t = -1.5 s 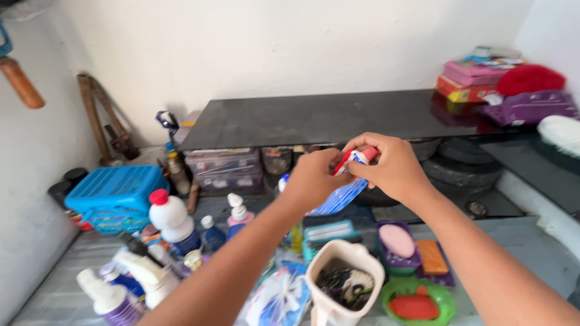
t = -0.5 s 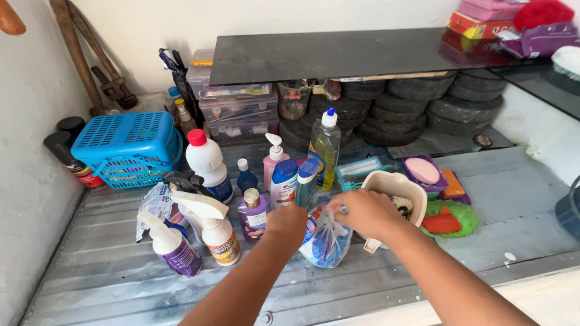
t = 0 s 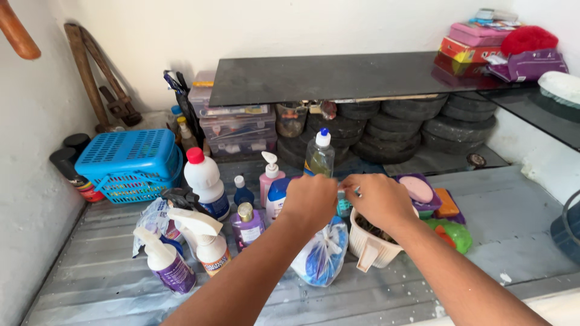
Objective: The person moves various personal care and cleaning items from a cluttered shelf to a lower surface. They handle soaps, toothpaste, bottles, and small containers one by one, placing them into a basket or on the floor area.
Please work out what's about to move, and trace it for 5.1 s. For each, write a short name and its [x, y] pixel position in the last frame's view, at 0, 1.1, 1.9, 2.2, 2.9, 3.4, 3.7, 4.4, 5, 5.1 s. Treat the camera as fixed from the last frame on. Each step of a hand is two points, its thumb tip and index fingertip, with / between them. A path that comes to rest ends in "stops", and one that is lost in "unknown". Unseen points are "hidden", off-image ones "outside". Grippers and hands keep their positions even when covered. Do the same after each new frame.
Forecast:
red Colgate toothpaste tube: hidden outside outside outside [396, 141] [294, 223] [289, 252] [312, 233] [289, 271] [289, 271]
left hand: [332, 197]/[327, 197] [535, 122]/[533, 120] [524, 139]/[526, 136] [506, 138]/[508, 132] [412, 144]/[390, 132] [302, 242]/[294, 228] [304, 251]/[287, 228] [312, 249]/[302, 230] [383, 160]/[378, 151] [404, 147]/[399, 139]
right hand: [347, 190]/[343, 187] [566, 137]/[556, 133] outside/[573, 139] [567, 135]/[566, 116] [408, 104]/[416, 100] [311, 195]/[308, 200] [302, 215]/[299, 213] [317, 244]/[312, 229] [389, 149]/[387, 148] [421, 140]/[418, 140]

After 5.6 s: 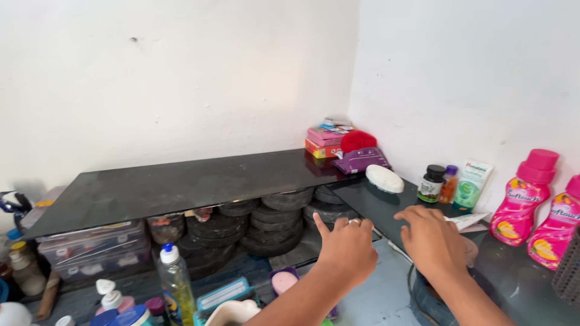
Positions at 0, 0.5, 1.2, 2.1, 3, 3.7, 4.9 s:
white tube with small print: [467, 221] [432, 223] [294, 239] outside outside stops
white and green toothpaste tube: [450, 220] [450, 220] [450, 220] [450, 220] [450, 220] [450, 220] [329, 221]
left hand: [367, 254]/[364, 230] [377, 255]/[373, 235] [283, 219]/[303, 235] outside outside/[156, 309] [289, 253]/[288, 244] [318, 245]/[313, 221]
right hand: [403, 230]/[398, 216] [419, 233]/[414, 221] [279, 248]/[283, 230] outside [162, 315]/[157, 300] [302, 243]/[301, 238] [323, 218]/[322, 201]

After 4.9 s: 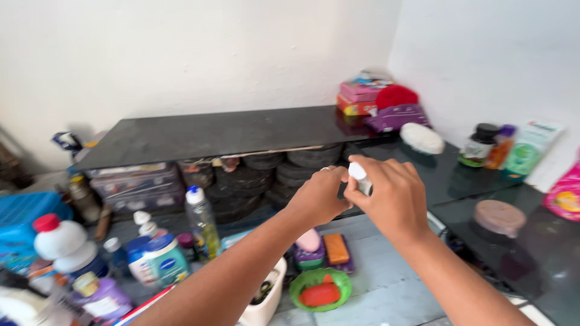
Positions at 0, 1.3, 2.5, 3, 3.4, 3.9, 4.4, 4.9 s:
white and green toothpaste tube: [361, 178] [167, 303] hidden hidden hidden hidden hidden [194, 298]
white scrub brush with green bristles: [422, 139] [422, 139] [422, 139] [422, 139] [422, 139] [417, 140] [355, 148] [249, 206]
left hand: [347, 206]/[345, 182] [159, 282]/[161, 266] [334, 229]/[336, 222] [387, 215]/[390, 205] [379, 170]/[382, 159] [350, 170]/[351, 158] [312, 176]/[313, 163] [224, 207]/[230, 198]
right hand: [355, 177]/[355, 159] [192, 271]/[201, 257] [344, 234]/[344, 228] [405, 216]/[401, 206] [406, 156]/[406, 147] [407, 156]/[432, 137] [353, 160]/[371, 144] [267, 201]/[264, 210]

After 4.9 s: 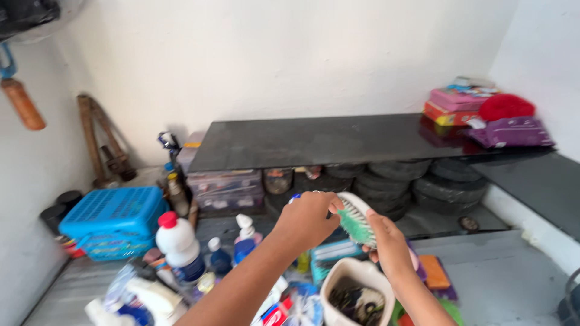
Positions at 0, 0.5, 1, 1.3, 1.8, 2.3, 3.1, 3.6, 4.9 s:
white scrub brush with green bristles: [356, 218] [297, 269] [288, 272] [292, 276] stops
purple packet: [512, 133] [512, 133] [512, 133] [512, 133] [512, 133] [512, 133] [512, 133] [512, 133] [477, 149]
left hand: [336, 218]/[340, 209] [267, 260]/[273, 249] [253, 267]/[262, 255] [264, 257]/[275, 246] [330, 217]/[338, 203] [438, 186]/[440, 177] [447, 190]/[448, 185] [431, 178]/[431, 169] [434, 168]/[434, 156]
right hand: [370, 213]/[360, 222] [292, 270]/[307, 253] [296, 258]/[304, 241] [287, 240]/[292, 222] [356, 209]/[356, 200] [469, 185]/[467, 181] [461, 160]/[485, 152] [458, 173]/[480, 156] [460, 181]/[465, 156]

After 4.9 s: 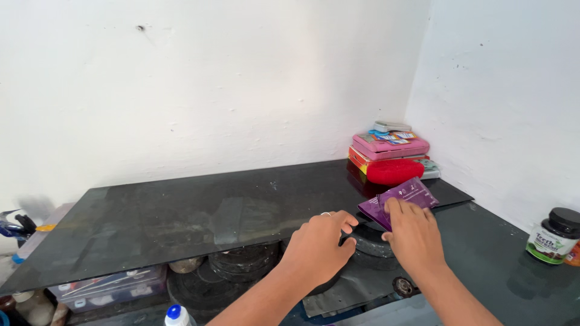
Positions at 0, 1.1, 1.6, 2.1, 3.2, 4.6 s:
purple packet: [401, 201] [314, 278] outside outside outside outside
left hand: [351, 244]/[351, 225] [260, 292]/[245, 257] outside/[134, 314] outside outside outside
right hand: [387, 238]/[389, 209] [329, 299]/[343, 283] outside outside outside outside

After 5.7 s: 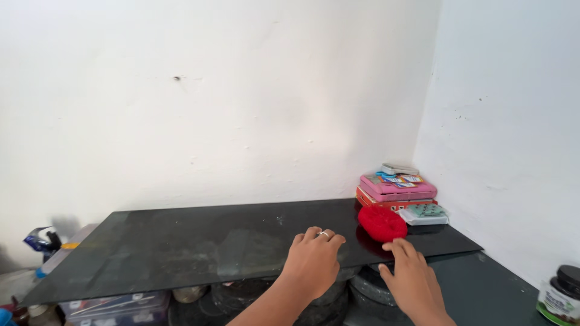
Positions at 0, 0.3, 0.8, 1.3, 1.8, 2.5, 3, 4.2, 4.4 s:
round red scrubber: [382, 223] [385, 215] [369, 228] [336, 250] [304, 324] outside outside hidden hidden
left hand: [332, 262]/[340, 240] [344, 246]/[344, 230] [344, 255]/[343, 226] [292, 284]/[297, 256] outside/[245, 317] [280, 298]/[288, 276] [361, 265]/[362, 251] [362, 221]/[363, 217] [365, 223]/[364, 218]
right hand: [382, 268]/[388, 247] [381, 248]/[383, 231] [361, 254]/[358, 242] [319, 293]/[316, 280] outside [315, 302]/[315, 290] [389, 270]/[390, 258] [411, 220]/[418, 203] [419, 212]/[414, 204]

